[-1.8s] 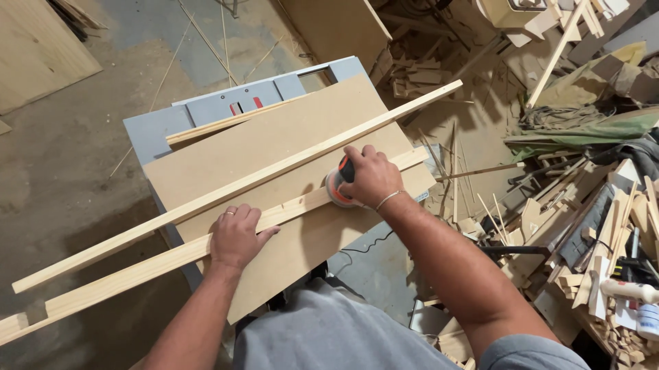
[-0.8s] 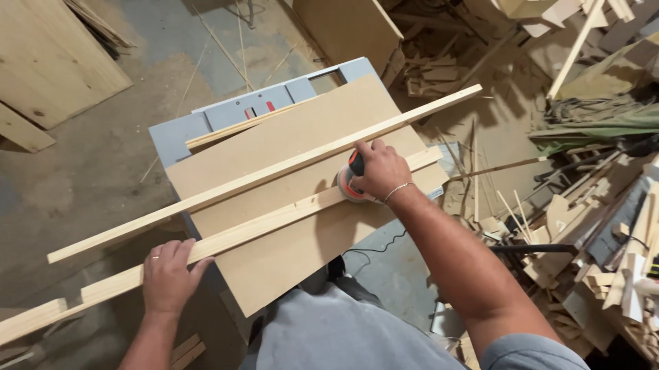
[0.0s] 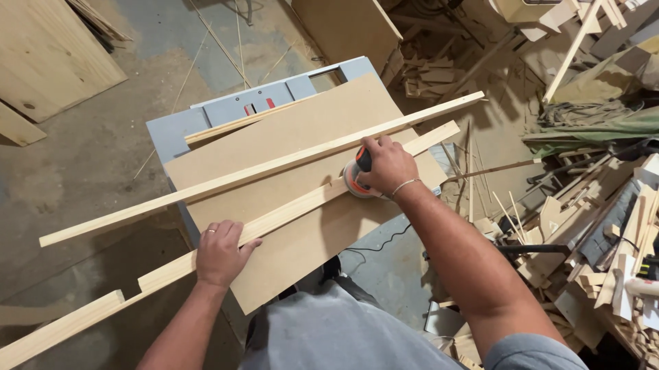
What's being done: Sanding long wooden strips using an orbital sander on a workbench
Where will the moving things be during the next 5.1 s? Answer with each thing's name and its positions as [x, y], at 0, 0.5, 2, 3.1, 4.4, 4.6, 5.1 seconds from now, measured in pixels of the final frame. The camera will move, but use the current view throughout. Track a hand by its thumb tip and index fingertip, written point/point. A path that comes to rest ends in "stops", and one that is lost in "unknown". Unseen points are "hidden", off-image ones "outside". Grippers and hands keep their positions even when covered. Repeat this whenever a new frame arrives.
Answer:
orange and gray orbital sander: [362, 175] [347, 175] [377, 169] [328, 187] [371, 171] [380, 168] [381, 167]
left hand: [259, 242]/[241, 228] [269, 233]/[249, 222] [273, 233]/[251, 220] [270, 233]/[250, 221] [272, 233]/[250, 221] [272, 233]/[250, 220] [130, 239]/[107, 243]
right hand: [362, 177]/[364, 145] [347, 179]/[348, 144] [378, 171]/[383, 136] [328, 195]/[324, 157] [370, 170]/[378, 137] [379, 167]/[387, 134] [385, 168]/[387, 133]

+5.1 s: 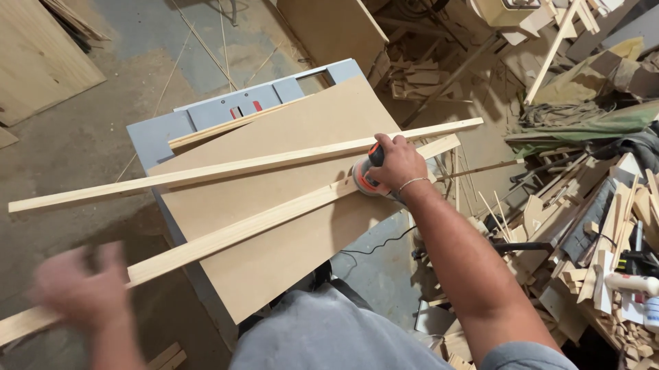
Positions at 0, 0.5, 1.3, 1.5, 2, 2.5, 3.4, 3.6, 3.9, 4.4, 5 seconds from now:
orange and gray orbital sander: [372, 172] [356, 172] [339, 178] [336, 183] [334, 181] [306, 191] [287, 199] [309, 191] [358, 173] [409, 149] [378, 173]
notched wooden strip: [229, 236] [226, 229] [267, 215] [286, 206] [327, 184] [333, 172] [324, 191] [311, 206] [308, 210] [314, 209] [308, 212]
left hand: [111, 250]/[86, 255] [2, 294]/[22, 314] [58, 286]/[32, 294] [89, 276]/[65, 280] [164, 266]/[145, 261] [203, 257]/[169, 248] [232, 260]/[206, 251] [218, 274]/[188, 270] [214, 285]/[183, 283] [201, 289]/[171, 289] [199, 289]/[164, 294]
right hand: [376, 172]/[378, 138] [361, 173]/[359, 138] [344, 180]/[340, 144] [339, 184]/[335, 149] [336, 184]/[332, 149] [307, 198]/[299, 160] [286, 207]/[279, 169] [309, 198]/[304, 159] [360, 176]/[360, 139] [416, 140]/[423, 118] [380, 171]/[385, 138]

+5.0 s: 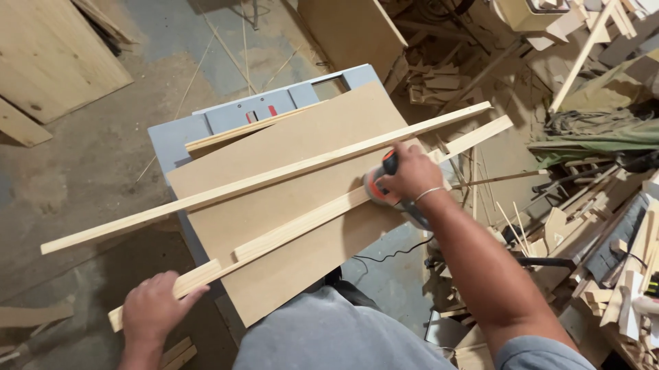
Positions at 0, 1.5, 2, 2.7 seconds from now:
orange and gray orbital sander: [385, 182] [425, 159] stops
notched wooden strip: [315, 218] [292, 226] stops
left hand: [205, 290]/[171, 293] [164, 307]/[131, 312] [163, 306]/[129, 311] [158, 304]/[123, 309]
right hand: [387, 181]/[394, 147] [430, 154]/[439, 124] stops

